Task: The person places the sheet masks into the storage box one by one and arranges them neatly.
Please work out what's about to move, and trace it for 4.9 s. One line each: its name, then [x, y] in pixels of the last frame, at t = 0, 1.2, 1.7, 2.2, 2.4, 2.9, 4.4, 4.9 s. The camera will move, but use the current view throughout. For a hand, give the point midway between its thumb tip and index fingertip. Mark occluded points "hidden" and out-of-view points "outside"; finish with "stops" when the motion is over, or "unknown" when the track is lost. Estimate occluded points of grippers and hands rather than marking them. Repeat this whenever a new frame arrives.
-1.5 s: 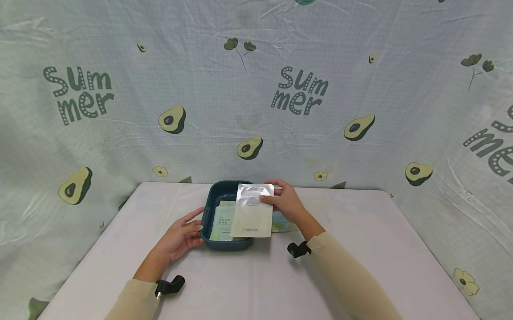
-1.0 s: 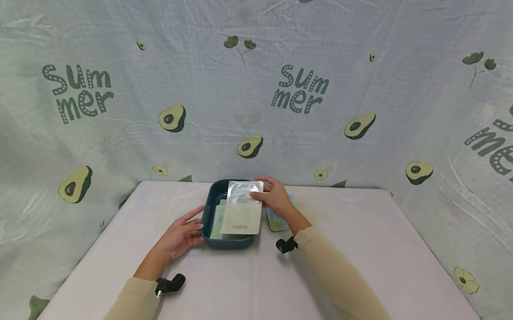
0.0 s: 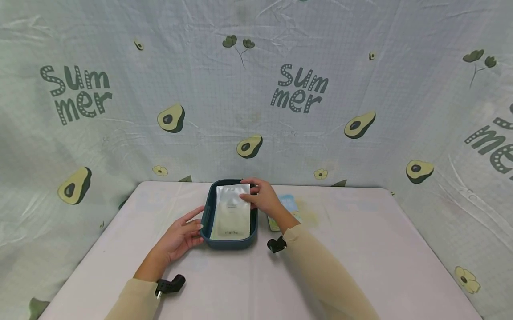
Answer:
right hand: [236, 189] [242, 194] [242, 194] [247, 193] [252, 192] [265, 192] [281, 197] [281, 197]

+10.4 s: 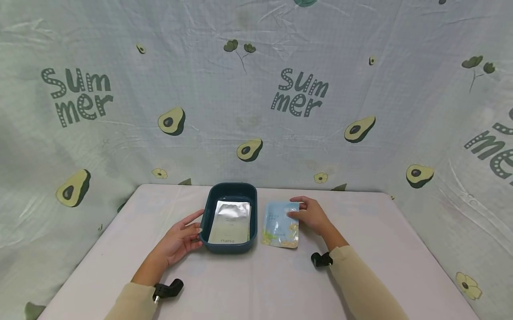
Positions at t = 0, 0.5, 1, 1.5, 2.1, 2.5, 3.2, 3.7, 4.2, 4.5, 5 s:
light blue and yellow sheet mask packet: [281, 224] [283, 227] [281, 231] [279, 228] [262, 224] [249, 220] [233, 210] [230, 216] [230, 218] stops
right hand: [286, 207] [286, 209] [285, 212] [283, 210] [267, 204] [257, 200] [242, 190] [236, 195] [237, 200] [239, 203] [240, 205]

